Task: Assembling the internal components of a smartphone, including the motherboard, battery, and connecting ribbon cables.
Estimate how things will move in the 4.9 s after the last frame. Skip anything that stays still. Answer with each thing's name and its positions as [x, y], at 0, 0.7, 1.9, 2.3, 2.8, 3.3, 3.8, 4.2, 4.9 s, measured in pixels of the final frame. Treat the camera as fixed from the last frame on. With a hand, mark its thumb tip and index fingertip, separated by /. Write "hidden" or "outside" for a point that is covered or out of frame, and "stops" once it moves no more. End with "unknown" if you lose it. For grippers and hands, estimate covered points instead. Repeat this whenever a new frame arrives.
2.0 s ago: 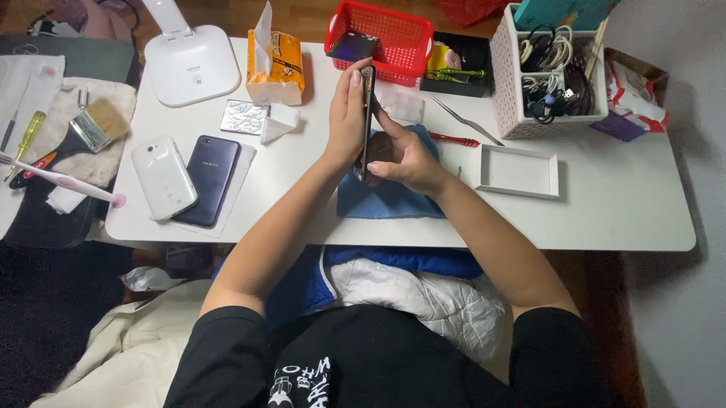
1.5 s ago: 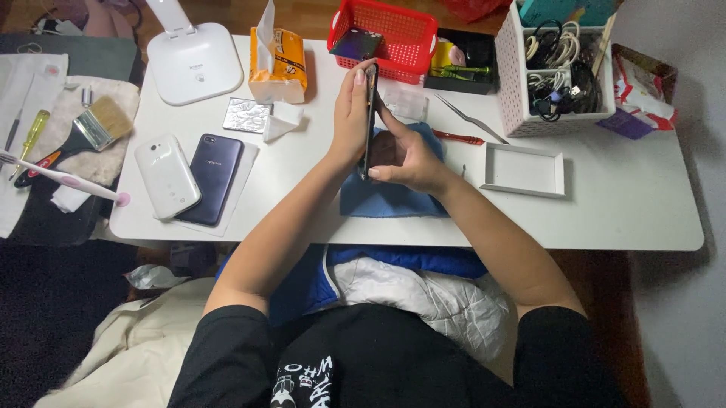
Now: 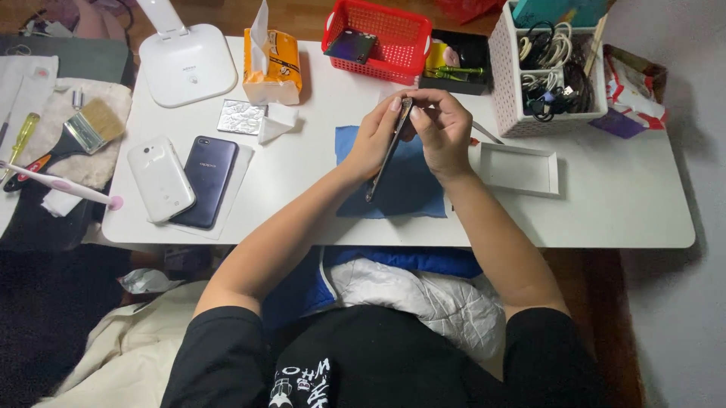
opened black smartphone with orange ribbon cables: [389, 150] [387, 148] [391, 152] [398, 149] [401, 135] [397, 136] [396, 139] [401, 146] [409, 161]
left hand: [399, 98]/[420, 88] [400, 98]/[424, 89] [403, 104]/[420, 79] [407, 119]/[419, 86] [426, 164]/[414, 96] [417, 160]/[411, 99] [418, 165]/[411, 90] [418, 175]/[399, 84] [416, 193]/[408, 94]
right hand: [411, 109]/[408, 97] [414, 107]/[410, 97] [425, 117]/[419, 109] [424, 120]/[423, 109] [420, 123]/[402, 85] [418, 128]/[401, 86] [415, 130]/[404, 104] [414, 128]/[405, 107] [422, 133]/[410, 122]

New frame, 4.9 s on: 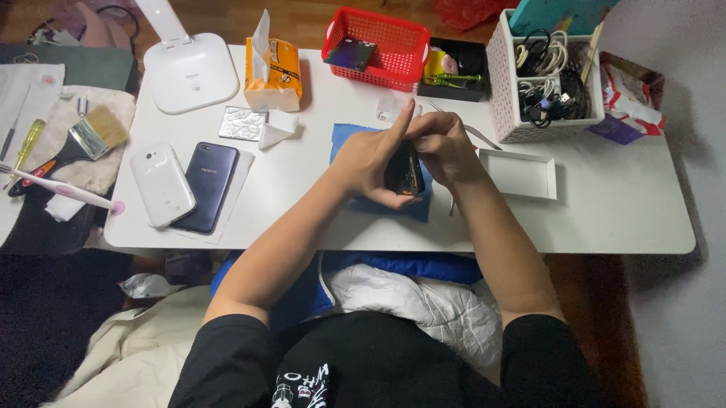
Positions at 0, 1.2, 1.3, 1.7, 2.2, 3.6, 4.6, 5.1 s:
opened black smartphone with orange ribbon cables: [405, 169] [404, 163] [396, 148] [386, 136] [385, 140] [355, 119] [364, 118] [365, 111]
left hand: [412, 201]/[403, 103] [421, 193]/[424, 117] [419, 176]/[412, 92] [409, 149]/[396, 72] [401, 146]/[395, 84] [330, 69]/[335, 86] [332, 69]/[353, 93] [319, 72]/[334, 94]
right hand: [417, 142]/[405, 131] [431, 123]/[409, 110] [433, 129]/[399, 93] [410, 139]/[397, 88] [405, 130]/[392, 99] [385, 139]/[372, 113] [396, 135]/[389, 139] [397, 124]/[390, 119]

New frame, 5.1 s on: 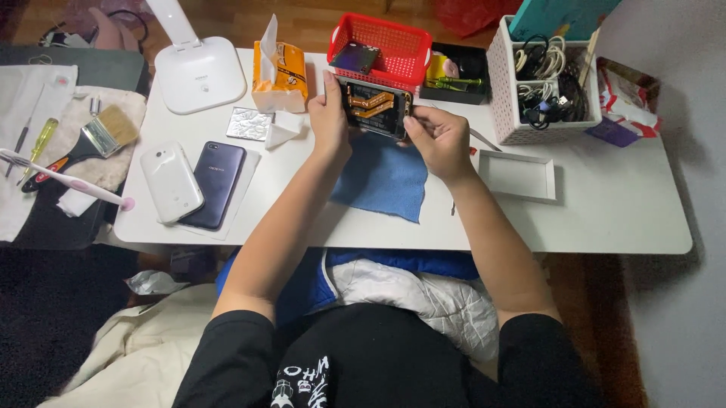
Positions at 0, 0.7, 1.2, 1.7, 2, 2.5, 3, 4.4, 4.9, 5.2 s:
opened black smartphone with orange ribbon cables: [373, 109] [406, 106] [411, 99] [405, 100] [409, 101] [410, 98] [437, 84] [426, 81] [419, 89] [423, 95]
left hand: [329, 70]/[343, 92] [412, 136]/[385, 83] [386, 108]/[400, 112] [368, 96]/[405, 106] [372, 95]/[400, 115] [380, 111]/[409, 100] [424, 135]/[432, 95] [424, 132]/[427, 88] [432, 148]/[432, 106] [426, 145]/[428, 111]
right hand: [404, 121]/[397, 116] [448, 94]/[442, 87] [411, 117]/[439, 67] [381, 150]/[421, 81] [386, 147]/[413, 89] [390, 136]/[425, 72] [430, 112]/[433, 64] [417, 117]/[419, 66] [433, 111]/[435, 61] [413, 146]/[430, 61]

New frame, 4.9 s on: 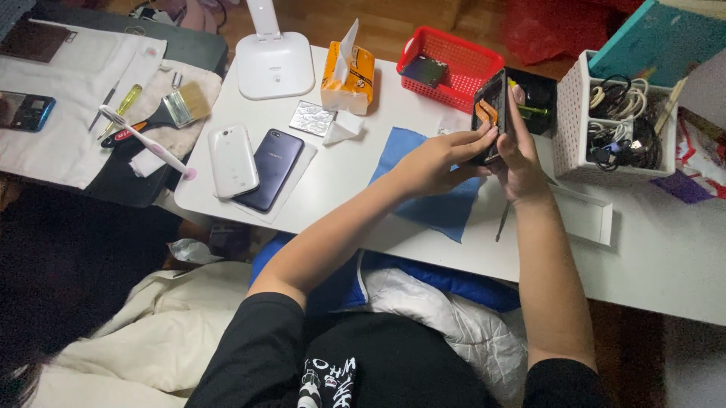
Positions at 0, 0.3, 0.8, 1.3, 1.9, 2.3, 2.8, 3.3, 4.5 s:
opened black smartphone with orange ribbon cables: [490, 113] [493, 120] [492, 128] [488, 130] [490, 131] [491, 130] [498, 130] [528, 119] [516, 112]
left hand: [491, 173]/[501, 133] [486, 169]/[494, 137] [483, 169]/[495, 142] [482, 164]/[492, 140] [481, 159]/[497, 139] [479, 159]/[495, 138] [486, 157]/[503, 140] [473, 163]/[506, 157] [474, 159]/[503, 153]
right hand: [503, 138]/[510, 88] [473, 168]/[505, 88] [475, 165]/[506, 96] [472, 162]/[490, 112] [481, 156]/[491, 117] [483, 150]/[492, 117] [504, 142]/[499, 109] [513, 143]/[525, 95] [514, 165]/[514, 96]

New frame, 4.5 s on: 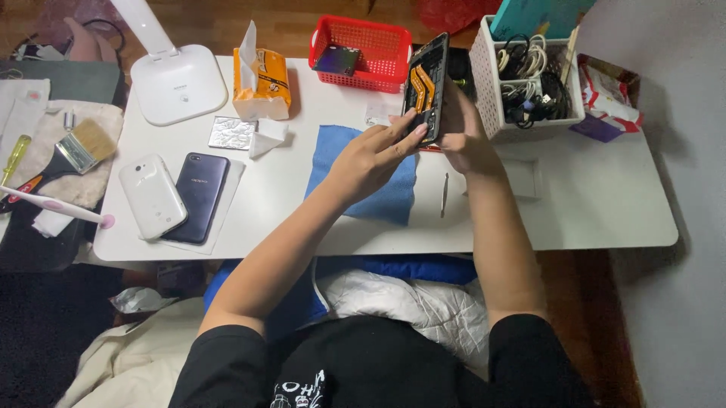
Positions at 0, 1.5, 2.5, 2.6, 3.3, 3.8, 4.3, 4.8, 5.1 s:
opened black smartphone with orange ribbon cables: [425, 88] [424, 87] [445, 94] [445, 95] [441, 93] [442, 96] [443, 98] [445, 105] [437, 106]
black phone mid-frame: hidden hidden hidden hidden hidden hidden [432, 80] [432, 94] [428, 97]
left hand: [401, 143]/[422, 132] [400, 147]/[426, 137] [404, 147]/[416, 130] [404, 148]/[418, 129] [398, 141]/[410, 120] [395, 136]/[405, 119] [392, 131]/[402, 107] [399, 140]/[409, 123] [394, 139]/[403, 129]
right hand: [435, 142]/[420, 73] [435, 131]/[433, 61] [430, 107]/[470, 52] [429, 108]/[468, 54] [427, 105]/[471, 52] [431, 105]/[471, 51] [434, 108]/[468, 52] [436, 114]/[412, 78] [427, 110]/[410, 83]

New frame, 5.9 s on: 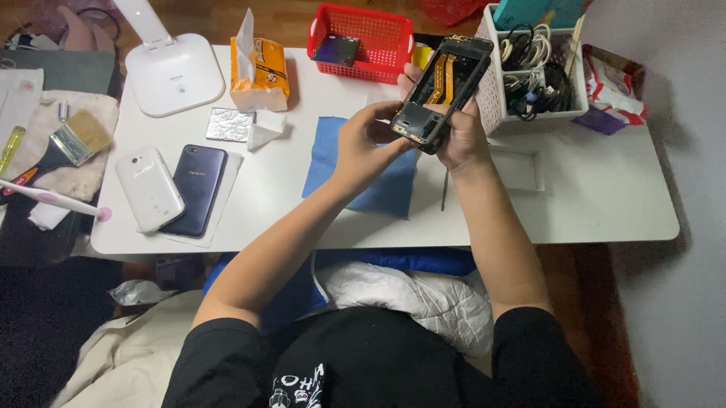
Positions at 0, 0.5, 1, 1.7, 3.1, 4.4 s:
opened black smartphone with orange ribbon cables: [440, 91] [448, 83] [450, 83] [459, 92] [402, 115] [405, 181]
black phone mid-frame: [442, 95] [452, 88] [454, 89] [458, 105] [399, 114] [413, 178]
left hand: [418, 139]/[402, 106] [416, 135]/[396, 94] [411, 129]/[395, 97] [398, 124]/[402, 108] [366, 107]/[372, 80] [412, 138]/[412, 126]
right hand: [429, 106]/[431, 58] [420, 103]/[433, 64] [421, 101]/[434, 59] [426, 93]/[434, 53] [455, 95]/[430, 86] [413, 138]/[415, 138]

